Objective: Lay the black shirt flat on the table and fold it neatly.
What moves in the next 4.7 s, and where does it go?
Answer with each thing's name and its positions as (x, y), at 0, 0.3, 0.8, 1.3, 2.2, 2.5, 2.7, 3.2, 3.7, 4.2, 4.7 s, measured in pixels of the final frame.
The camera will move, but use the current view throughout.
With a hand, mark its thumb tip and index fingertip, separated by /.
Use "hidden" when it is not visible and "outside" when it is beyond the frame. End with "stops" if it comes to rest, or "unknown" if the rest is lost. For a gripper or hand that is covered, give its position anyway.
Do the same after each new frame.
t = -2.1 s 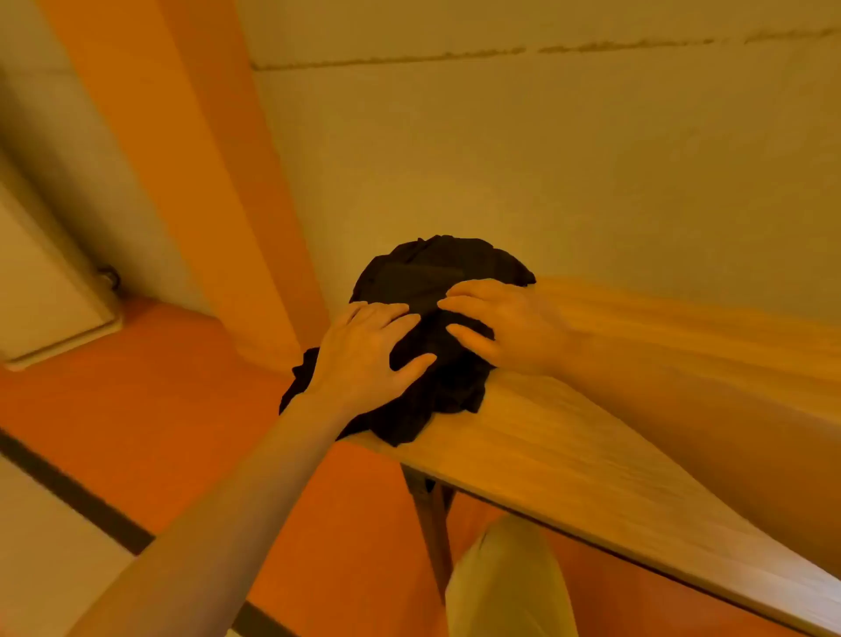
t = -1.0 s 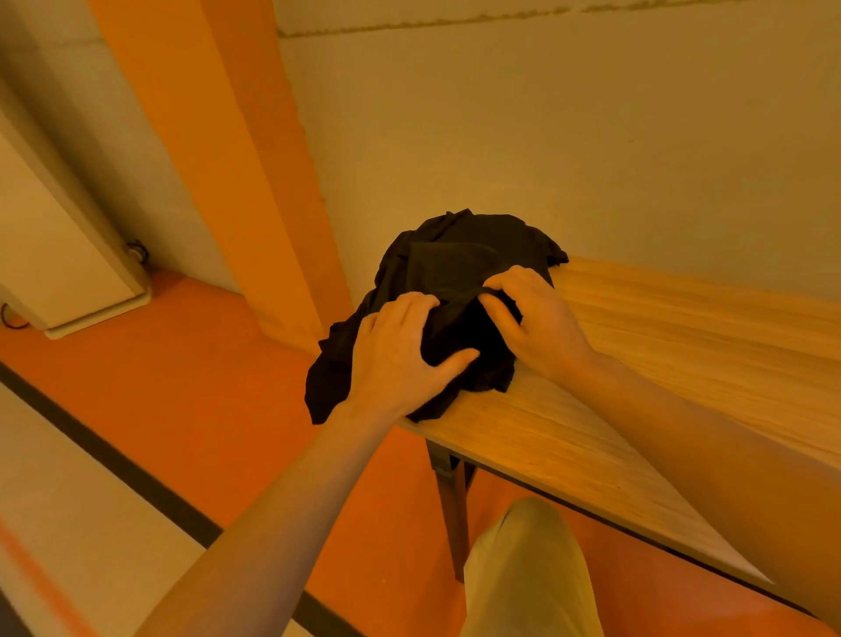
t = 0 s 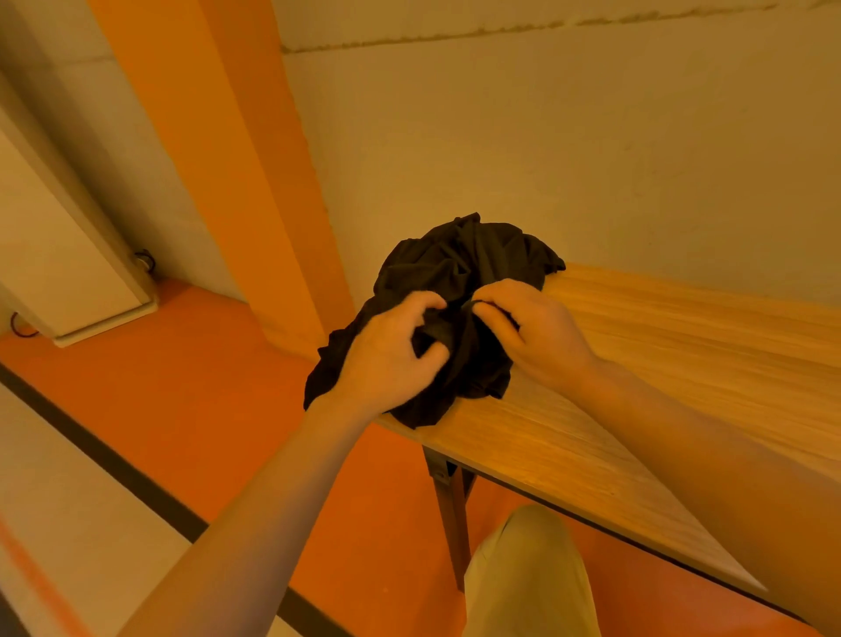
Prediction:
black sleeveless shirt: (456, 322) (464, 328) (455, 327) (448, 318) (417, 315) (461, 328) (460, 332) (445, 322) (493, 311) (593, 338) (778, 337)
left hand: (444, 335)/(448, 300) (438, 317)/(449, 309) (422, 316)/(428, 309) (397, 272)/(411, 266) (320, 259)/(319, 262) (452, 323)/(446, 285) (452, 314)/(457, 314) (408, 307)/(417, 303) (451, 301)/(455, 258) (581, 281)/(586, 270) outside
right hand: (477, 304)/(466, 298) (495, 316)/(488, 283) (491, 313)/(473, 298) (504, 312)/(494, 300) (501, 306)/(491, 293) (475, 305)/(467, 297) (470, 309)/(464, 298) (486, 315)/(470, 294) (518, 283)/(503, 279) (637, 285)/(619, 282) outside

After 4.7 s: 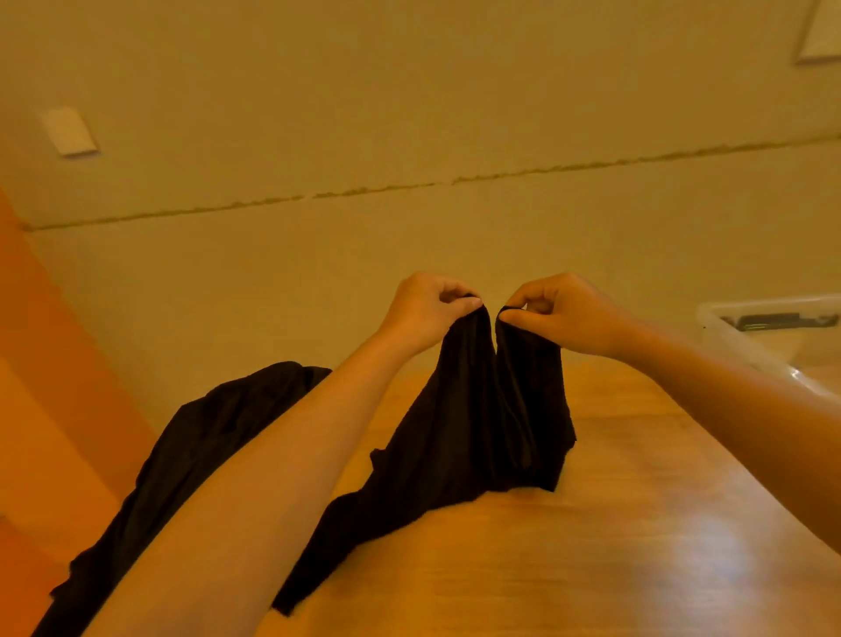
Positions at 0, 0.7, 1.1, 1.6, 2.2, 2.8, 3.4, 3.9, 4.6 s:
black sleeveless shirt: (453, 433) (486, 263) (524, 226) (516, 291) (511, 350) (501, 350) (533, 392) (541, 402) (530, 395)
left hand: (477, 298)/(478, 298) (482, 150)/(485, 145) (425, 116)/(429, 116) (356, 231)/(359, 233) (434, 235)/(436, 233) (508, 255)/(501, 236) (477, 360)/(480, 360) (465, 382)/(478, 374) (452, 396)/(459, 387)
right hand: (502, 313)/(502, 321) (547, 149)/(542, 154) (612, 95)/(605, 104) (659, 173)/(653, 184) (588, 259)/(582, 262) (495, 264)/(482, 265) (534, 304)/(527, 312) (538, 332)/(530, 334) (528, 335)/(515, 327)

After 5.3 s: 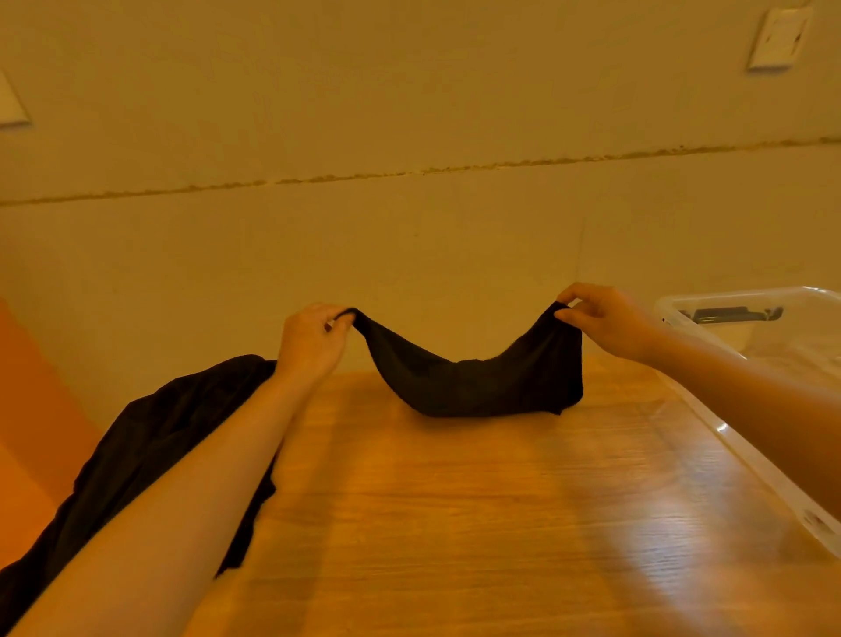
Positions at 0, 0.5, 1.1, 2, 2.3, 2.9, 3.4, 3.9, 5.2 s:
black sleeveless shirt: (473, 387) (439, 295) (457, 368) (483, 547) (479, 536) (469, 441) (458, 424) (455, 422) (484, 529)
left hand: (347, 310)/(353, 306) (272, 242)/(275, 232) (249, 343)/(255, 335) (272, 626)/(282, 631) (263, 614)/(278, 626) (292, 385)/(302, 386) (344, 370)/(333, 365) (398, 429)/(384, 395) (409, 486)/(388, 443)
right hand: (558, 311)/(552, 309) (600, 207)/(601, 201) (699, 301)/(688, 298) outside/(712, 603) (699, 577)/(711, 582) (625, 360)/(611, 366) (556, 345)/(568, 348) (521, 407)/(517, 384) (551, 472)/(550, 434)

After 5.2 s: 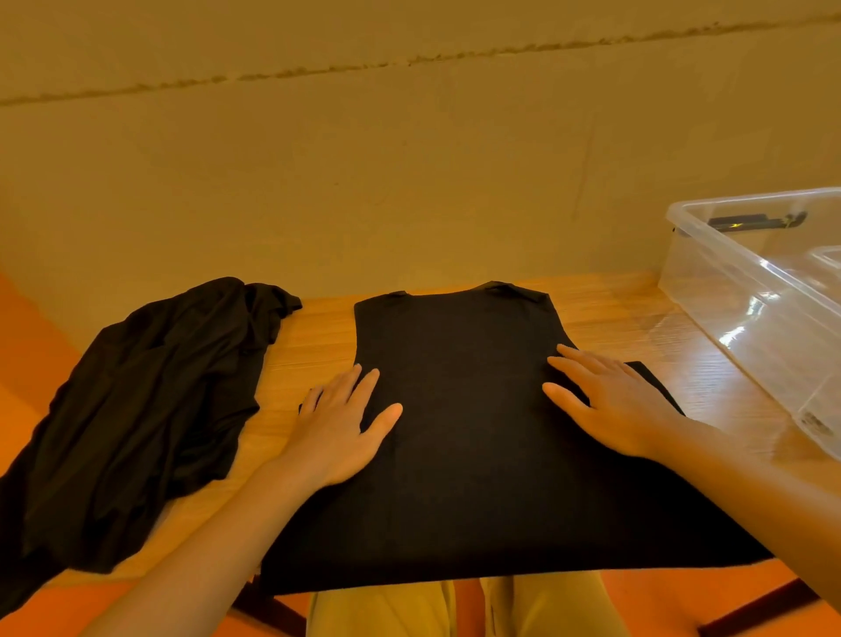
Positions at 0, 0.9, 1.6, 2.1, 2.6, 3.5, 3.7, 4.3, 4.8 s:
black sleeveless shirt: (473, 440) (468, 429) (482, 440) (481, 448) (482, 445) (487, 427) (480, 380) (471, 391) (481, 395)
left hand: (396, 401)/(375, 361) (432, 339)/(402, 301) (340, 405)/(346, 377) (369, 470)/(387, 410) (325, 418)/(321, 403) (294, 310)/(291, 305) (309, 264)/(303, 262) (347, 282)/(340, 277) (423, 342)/(400, 308)
right hand: (544, 384)/(545, 348) (513, 307)/(522, 282) (610, 373)/(605, 351) (596, 426)/(565, 375) (638, 388)/(646, 380) (657, 270)/(658, 274) (624, 226)/(626, 232) (565, 272)/(573, 262) (536, 321)/(544, 293)

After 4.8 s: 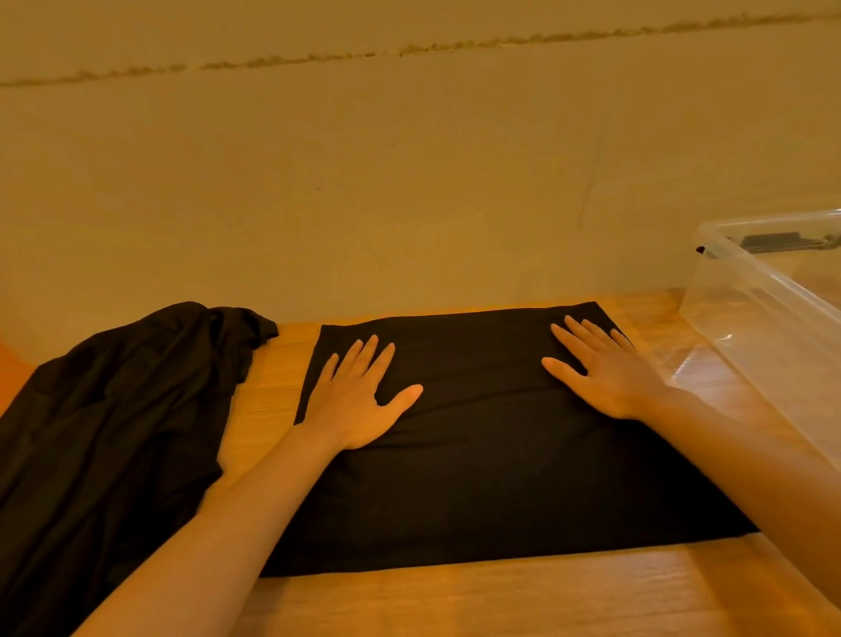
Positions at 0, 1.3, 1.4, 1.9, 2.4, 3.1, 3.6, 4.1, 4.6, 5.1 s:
black sleeveless shirt: (480, 433) (480, 433) (480, 433) (480, 433) (480, 433) (471, 464) (474, 450) (474, 410) (465, 375) (461, 383)
left hand: (418, 384)/(390, 339) (435, 468)/(409, 396) (416, 469)/(391, 399) (405, 616)/(386, 491) outside/(373, 497) outside (200, 595)/(209, 580) (248, 398)/(251, 383) (302, 314)/(297, 317) (407, 307)/(405, 318)
right hand: (547, 358)/(553, 321) (570, 438)/(570, 379) (588, 433)/(593, 378) (610, 613)/(583, 492) (680, 615)/(669, 489) outside/(743, 615) (808, 564)/(790, 537) (693, 376)/(674, 359) (606, 293)/(609, 299) (507, 306)/(512, 320)

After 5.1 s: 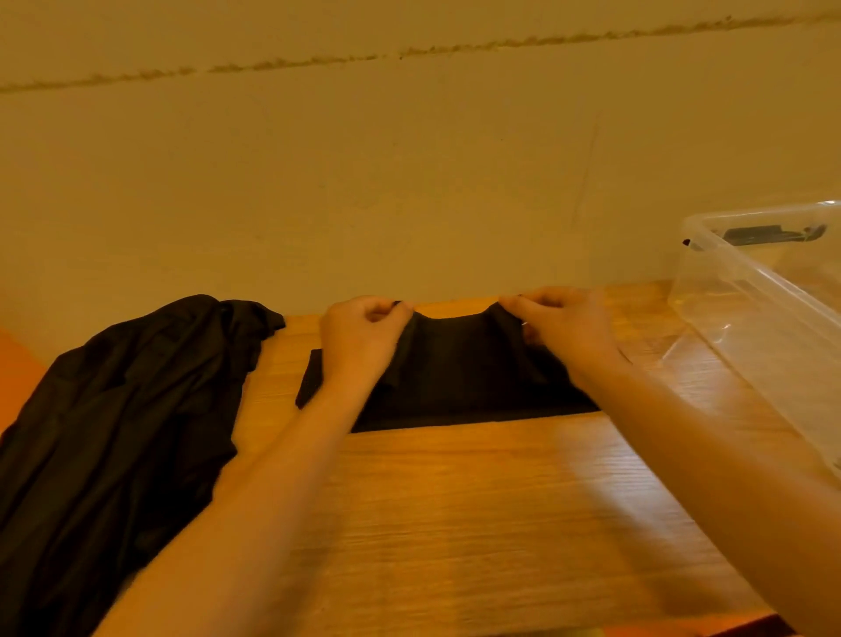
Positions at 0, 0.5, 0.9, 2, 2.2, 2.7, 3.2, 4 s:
black sleeveless shirt: (460, 372) (462, 373) (467, 376) (469, 371) (470, 367) (448, 377) (453, 293) (460, 234)
left hand: (409, 295)/(407, 306) (451, 341)/(450, 324) (455, 352)/(446, 327) (454, 317)/(453, 314) (452, 311)/(454, 314) (410, 306)/(414, 303) (365, 197)/(369, 206) (325, 12)/(311, 23)
right hand: (503, 294)/(508, 307) (464, 338)/(457, 328) (465, 341)/(455, 336) (448, 377)/(445, 357) (453, 370)/(451, 352) (495, 361)/(492, 342) (551, 232)/(545, 226) outside/(600, 18)

